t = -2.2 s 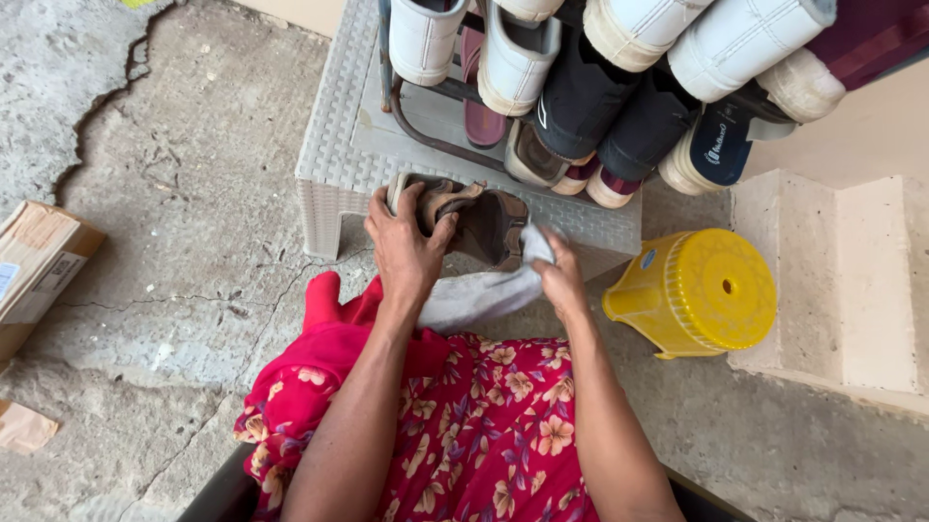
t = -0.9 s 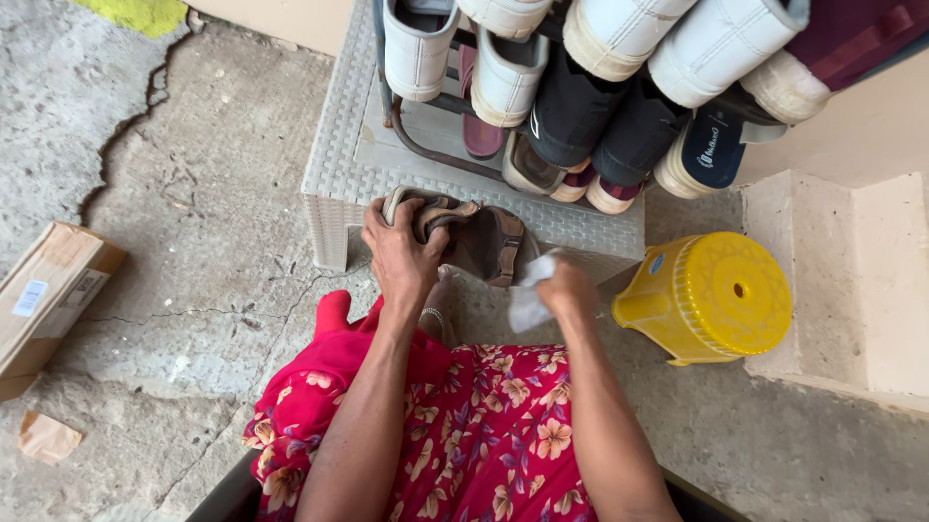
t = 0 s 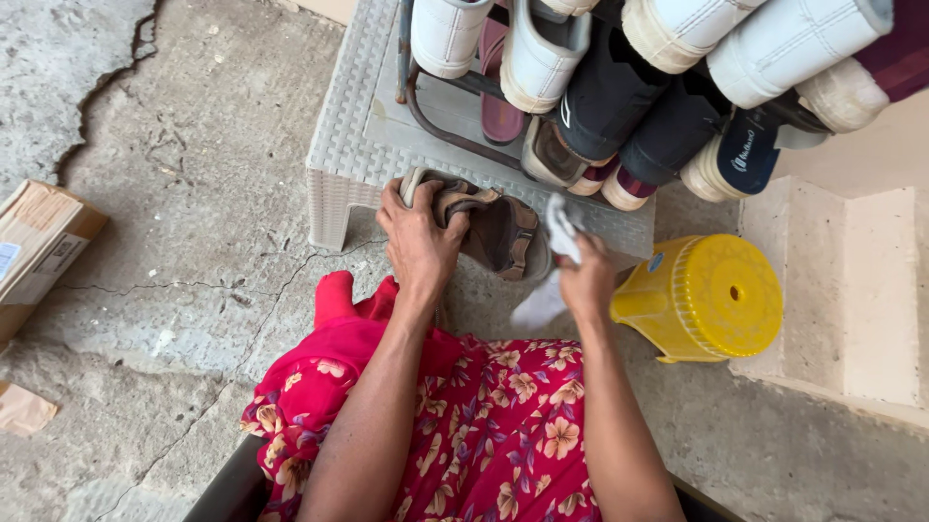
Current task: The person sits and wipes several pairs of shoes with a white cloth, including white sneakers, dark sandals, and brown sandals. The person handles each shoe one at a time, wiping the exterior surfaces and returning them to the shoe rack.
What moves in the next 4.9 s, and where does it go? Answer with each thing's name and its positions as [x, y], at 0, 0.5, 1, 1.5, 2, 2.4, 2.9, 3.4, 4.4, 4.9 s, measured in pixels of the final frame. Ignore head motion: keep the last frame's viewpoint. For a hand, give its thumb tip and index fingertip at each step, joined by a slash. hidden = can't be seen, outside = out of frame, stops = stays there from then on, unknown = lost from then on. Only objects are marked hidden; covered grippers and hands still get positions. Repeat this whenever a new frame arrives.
brown strap sandal: [482, 228] [481, 224] [465, 214] [453, 228] [466, 245] [469, 259] [461, 277] [492, 276] [517, 244] [526, 227]
white wiping cloth: [553, 261] [544, 304] [509, 245] [503, 256] [490, 257] [486, 274] [479, 280] [531, 288] [553, 250] [508, 242]
left hand: [462, 221]/[437, 185] [463, 219]/[435, 184] [461, 222]/[434, 185] [449, 236]/[459, 210] [467, 256]/[483, 224] [463, 266]/[480, 229] [467, 267]/[450, 234] [477, 255]/[454, 223] [469, 210]/[460, 196] [473, 207]/[461, 195]
right hand: [568, 259]/[570, 231] [580, 280]/[573, 259] [486, 287]/[496, 239] [521, 257]/[521, 236] [476, 274]/[485, 242] [474, 283]/[478, 239] [474, 287]/[479, 250] [524, 274]/[522, 263] [550, 257]/[541, 242] [473, 269]/[487, 242]

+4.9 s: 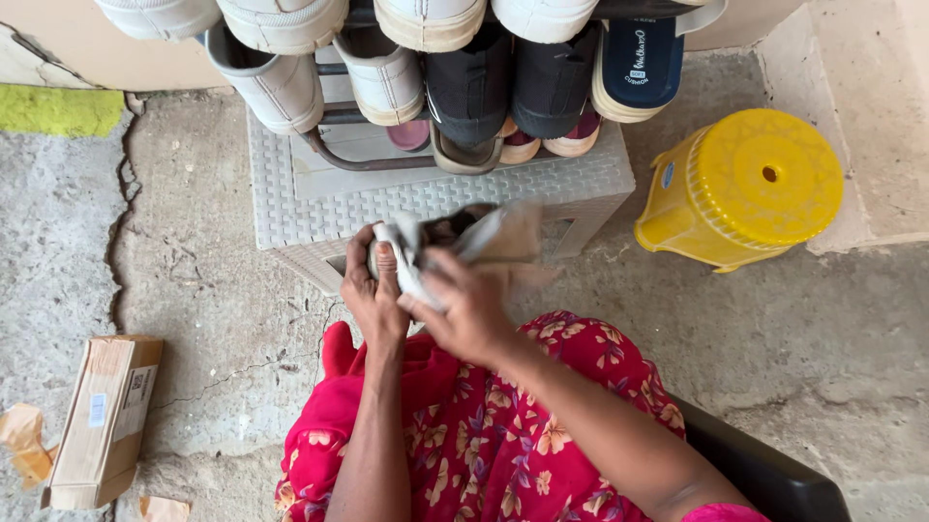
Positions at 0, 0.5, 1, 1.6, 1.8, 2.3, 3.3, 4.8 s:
brown strap sandal: [453, 235] [448, 264] [438, 267] [408, 252] [419, 245] [414, 241] [422, 242] [399, 259]
white wiping cloth: [436, 258] [517, 249] [481, 229] [483, 235] [449, 286] [492, 242] [507, 221] [449, 260]
left hand: [384, 241]/[380, 228] [398, 243]/[389, 226] [373, 236]/[373, 224] [319, 247]/[335, 238] [315, 251]/[334, 242] [330, 249]/[339, 241] [341, 245]/[343, 232] [335, 244]/[332, 234]
right hand: [408, 298]/[413, 267] [516, 233]/[524, 209] [505, 250]/[492, 217] [480, 253]/[468, 218] [460, 277]/[447, 244] [497, 235]/[503, 213] [514, 240]/[496, 211] [455, 272]/[453, 246]

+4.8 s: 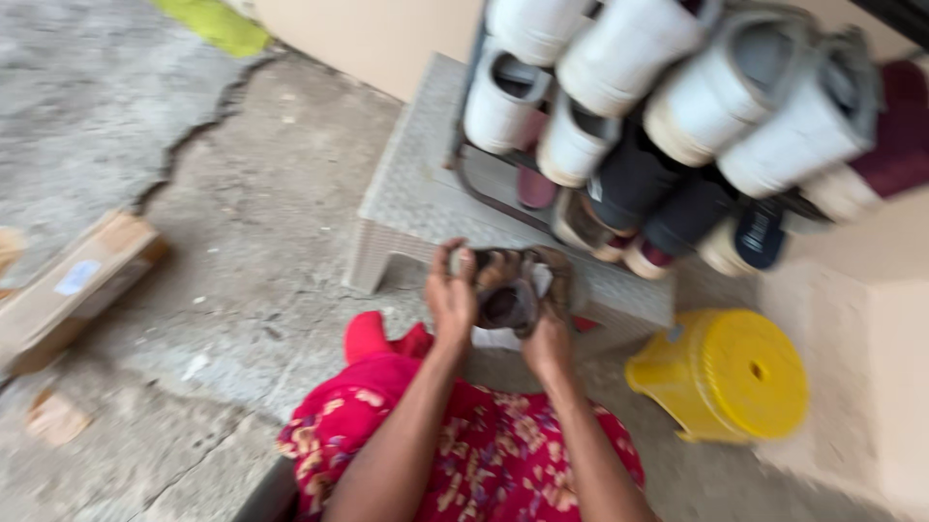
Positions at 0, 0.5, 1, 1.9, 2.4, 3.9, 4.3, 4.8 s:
brown strap sandal: [508, 287] [513, 285] [503, 277] [514, 272] [505, 266] [501, 294] [505, 317] [507, 297]
white wiping cloth: [520, 307] [560, 346] [466, 335] [491, 339] [486, 340] [533, 307] [516, 291] [506, 313]
left hand: [466, 251]/[462, 243] [468, 255]/[459, 248] [437, 252]/[436, 251] [443, 244]/[447, 253] [433, 245]/[437, 254] [465, 248]/[462, 247] [511, 260]/[495, 257] [516, 269]/[495, 265]
right hand: [521, 320]/[528, 298] [580, 351]/[594, 307] [484, 379]/[468, 351] [532, 334]/[532, 318] [500, 334]/[501, 314] [550, 308]/[546, 289] [529, 316]/[514, 293] [499, 340]/[488, 333]

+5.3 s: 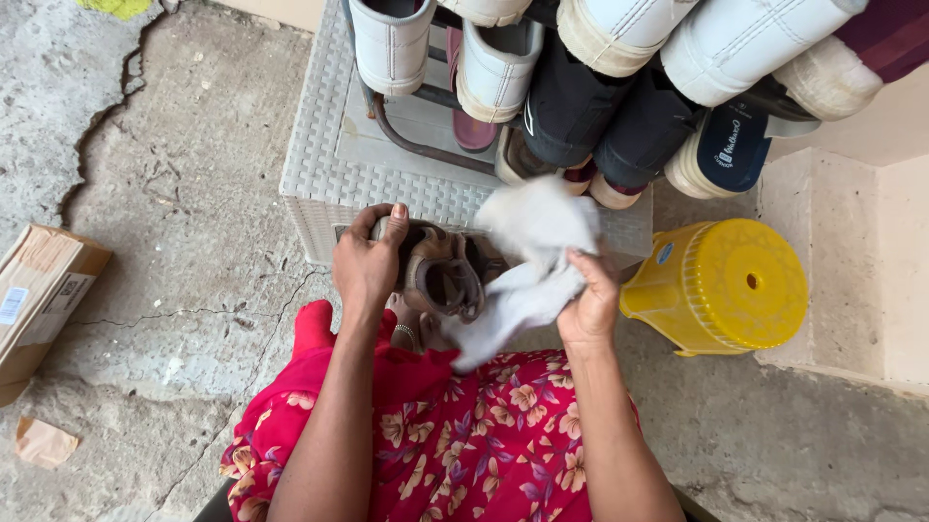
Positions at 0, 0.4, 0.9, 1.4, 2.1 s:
white wiping cloth: [530, 261] [447, 269] [458, 335] [454, 327] [489, 260]
left hand: [404, 205]/[391, 211] [415, 216]/[398, 217] [441, 222]/[422, 217] [438, 223]/[420, 215] [394, 208]/[389, 208]
right hand: [566, 259]/[566, 240] [446, 317]/[435, 290] [459, 302]/[441, 287] [471, 310]/[457, 302] [482, 296]/[474, 268]

